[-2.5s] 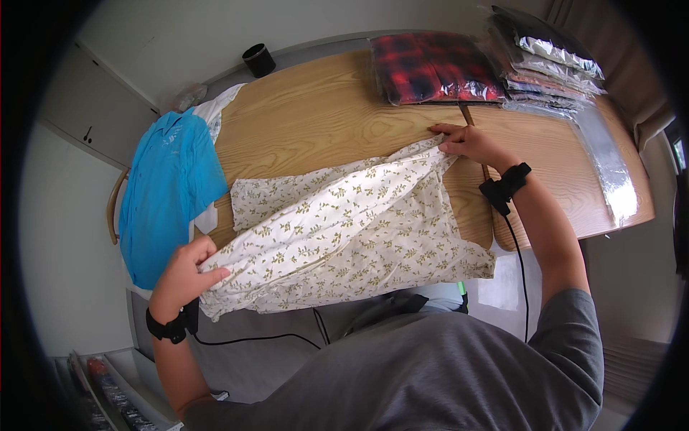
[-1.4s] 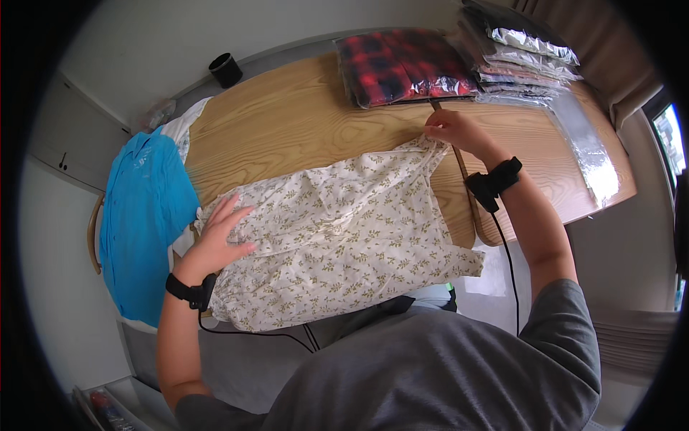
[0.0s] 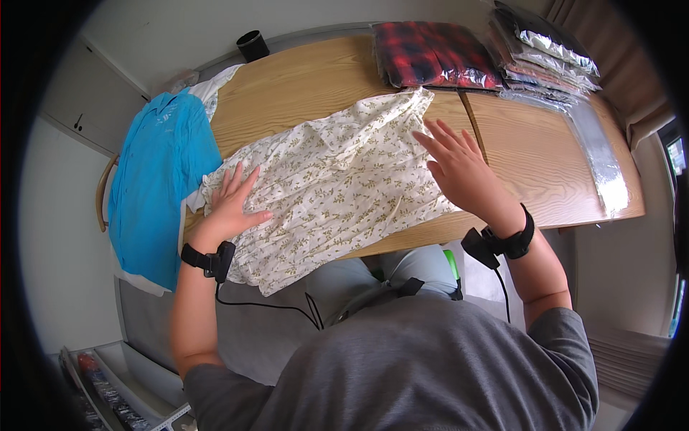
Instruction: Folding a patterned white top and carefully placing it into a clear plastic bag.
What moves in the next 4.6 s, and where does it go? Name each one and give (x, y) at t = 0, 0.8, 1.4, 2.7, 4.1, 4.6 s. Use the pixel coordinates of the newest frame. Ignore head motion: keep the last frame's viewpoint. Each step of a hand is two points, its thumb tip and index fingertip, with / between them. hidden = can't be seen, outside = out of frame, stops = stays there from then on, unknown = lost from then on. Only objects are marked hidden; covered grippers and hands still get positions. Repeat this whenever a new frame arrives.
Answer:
white floral-patterned top: (332, 189) (332, 189) (328, 201) (344, 204) (390, 166) (408, 185)
left hand: (267, 223)/(257, 172) (207, 260)/(194, 248) (208, 272)/(224, 268) (237, 253)/(248, 240) (424, 207)/(410, 177) (341, 197)/(335, 202)
right hand: (429, 163)/(416, 135) (336, 168)/(335, 139) (279, 255)/(270, 216) (311, 265)/(297, 232) (460, 210)/(442, 194) (468, 193)/(458, 193)

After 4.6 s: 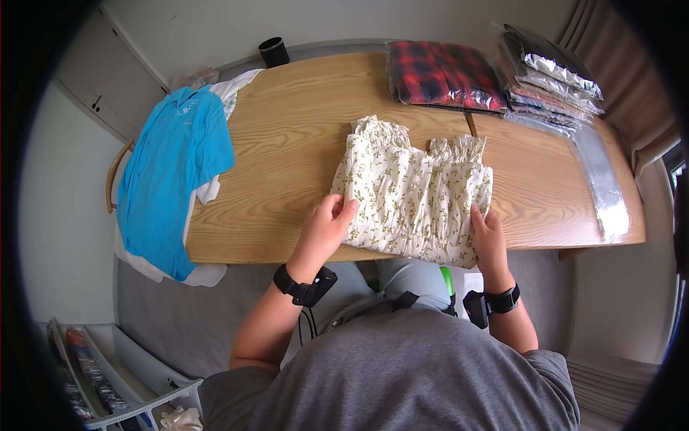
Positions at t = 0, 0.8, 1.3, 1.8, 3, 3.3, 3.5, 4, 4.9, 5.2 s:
white floral-patterned top: (415, 199) (413, 201) (414, 197) (413, 200) (399, 204) (405, 203) (405, 202) (408, 201) (417, 185) (419, 183)
left hand: (351, 201)/(345, 205) (359, 213)/(342, 207) (349, 203)/(348, 209) (336, 200)/(344, 204) (333, 240)/(343, 227) (348, 246)/(345, 231) (347, 237)/(343, 220) (350, 230)/(349, 222) (359, 199)/(355, 165) (395, 220)/(388, 189)
right hand: (471, 207)/(462, 207) (476, 202)/(472, 222) (476, 201)/(470, 217) (477, 201)/(468, 214) (352, 219)/(338, 217) (350, 219)/(340, 217) (347, 218)/(338, 217) (354, 210)/(338, 209) (445, 210)/(459, 178) (452, 208)/(463, 178)

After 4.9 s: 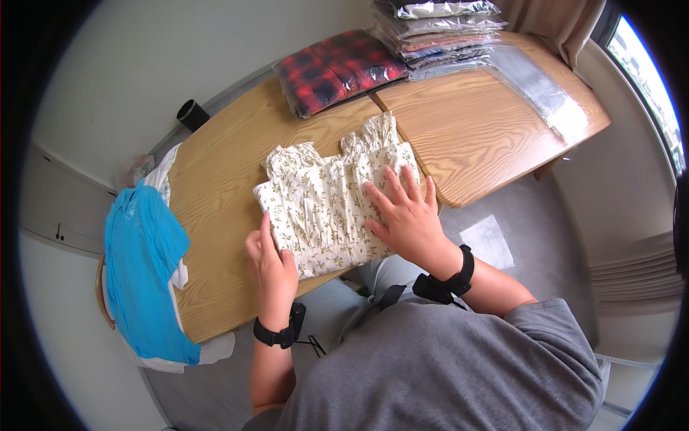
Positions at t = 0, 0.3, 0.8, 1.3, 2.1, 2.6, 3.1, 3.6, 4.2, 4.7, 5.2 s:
white floral-patterned top: (339, 205) (342, 201) (342, 201) (342, 201) (342, 201) (342, 201) (342, 201) (342, 201) (360, 209) (357, 212) (363, 212)
clear plastic bag: (540, 91) (540, 91) (540, 91) (543, 91) (536, 77) (413, 75) (298, 180) (224, 220) stops
left hand: (284, 247)/(267, 219) (323, 252)/(308, 224) (338, 295)/(316, 257) (328, 275)/(312, 246) (325, 275)/(308, 247) (324, 272)/(290, 232) (265, 247)/(265, 230) (191, 263)/(191, 251) (198, 278)/(185, 261) (283, 214)/(276, 195) (304, 212)/(298, 191)
right hand: (365, 223)/(367, 186) (374, 216)/(376, 181) (423, 163)/(412, 150) (540, 107)/(541, 102) (553, 85)/(553, 91) (393, 143)/(407, 152) (306, 267)/(294, 266) (422, 173)/(417, 172) (405, 187)/(399, 184) (415, 166)/(414, 144) (318, 172)/(310, 158)

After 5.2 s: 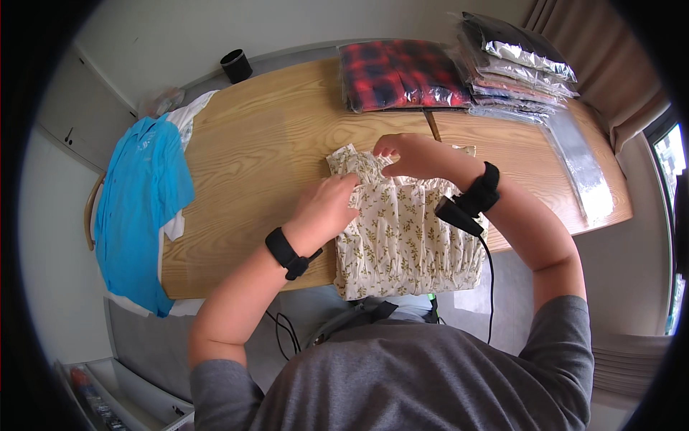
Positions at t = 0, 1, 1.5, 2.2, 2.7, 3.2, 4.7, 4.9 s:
white floral-patterned top: (407, 228) (407, 235) (407, 230) (409, 237) (402, 228) (403, 216) (400, 197) (403, 194)
left hand: (354, 211)/(354, 186) (354, 219)/(361, 218) (350, 215)/(352, 204) (347, 208)/(354, 207) (343, 200)/(343, 190) (423, 264)/(427, 221) (447, 255)/(447, 220) (449, 257)/(444, 222)
right hand: (384, 174)/(378, 155) (381, 189)/(377, 180) (427, 135)/(424, 119) (468, 179)/(464, 161) (460, 177)/(463, 172) (479, 187)/(483, 185) (441, 262)/(434, 234) (475, 208)/(464, 207)

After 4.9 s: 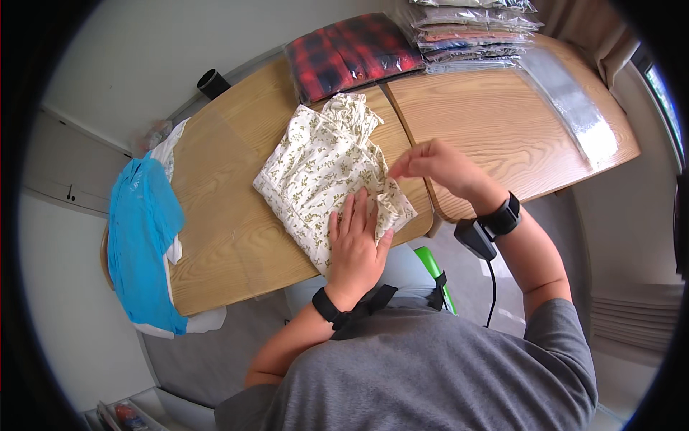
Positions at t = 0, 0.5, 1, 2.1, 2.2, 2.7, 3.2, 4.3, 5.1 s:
white floral-patterned top: (332, 181) (340, 188) (337, 187) (338, 192) (338, 193) (334, 194) (334, 194) (334, 210) (320, 242)
left hand: (389, 232)/(376, 198) (342, 167)/(336, 141) (333, 141)/(331, 124) (327, 116)/(326, 121) (330, 118)/(328, 120) (345, 158)/(334, 128) unknown
right hand: (406, 175)/(397, 177) (342, 104)/(340, 110) (342, 103)/(340, 98) (342, 170)/(320, 143) (342, 171)/(321, 144) (366, 178)/(363, 150) (360, 221)/(362, 190) (411, 239)/(400, 242) (377, 260)/(356, 255)

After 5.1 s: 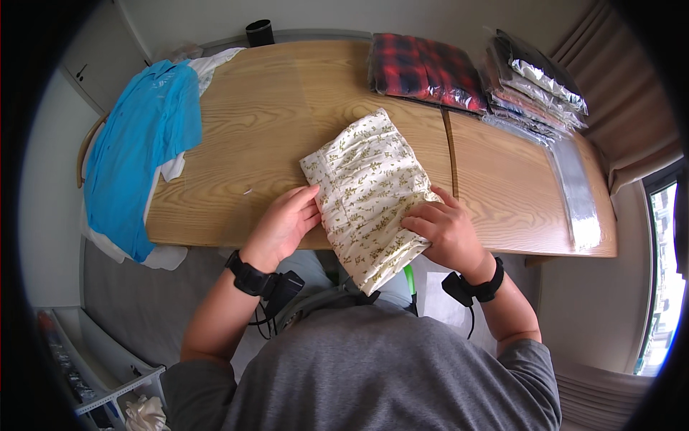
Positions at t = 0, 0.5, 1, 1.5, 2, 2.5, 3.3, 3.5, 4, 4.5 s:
white floral-patterned top: (371, 199) (404, 214) (390, 253) (407, 197) (451, 211) (449, 207) (446, 210) (393, 195) (367, 215) (374, 206)
clear plastic bag: (245, 135) (245, 135) (245, 135) (243, 139) (261, 142) (281, 143) (281, 146) (283, 141) (293, 142) (315, 141)
left hand: (313, 186)/(327, 185) (376, 220)/(387, 187) (351, 281)/(351, 271) (217, 221)/(222, 190) (250, 222)/(240, 188) (299, 218)/(292, 185) (263, 196)/(269, 173) (254, 204)/(282, 163) (278, 201)/(302, 155) (331, 210)/(372, 162)
right hand: (418, 236)/(406, 223) (419, 237)/(415, 219) (403, 251)/(403, 230) (414, 229)/(420, 205) (452, 237)/(463, 216) (453, 230)/(461, 212) (447, 235)/(459, 210) (406, 231)/(412, 204) (363, 220)/(388, 215) (377, 192)/(397, 198)

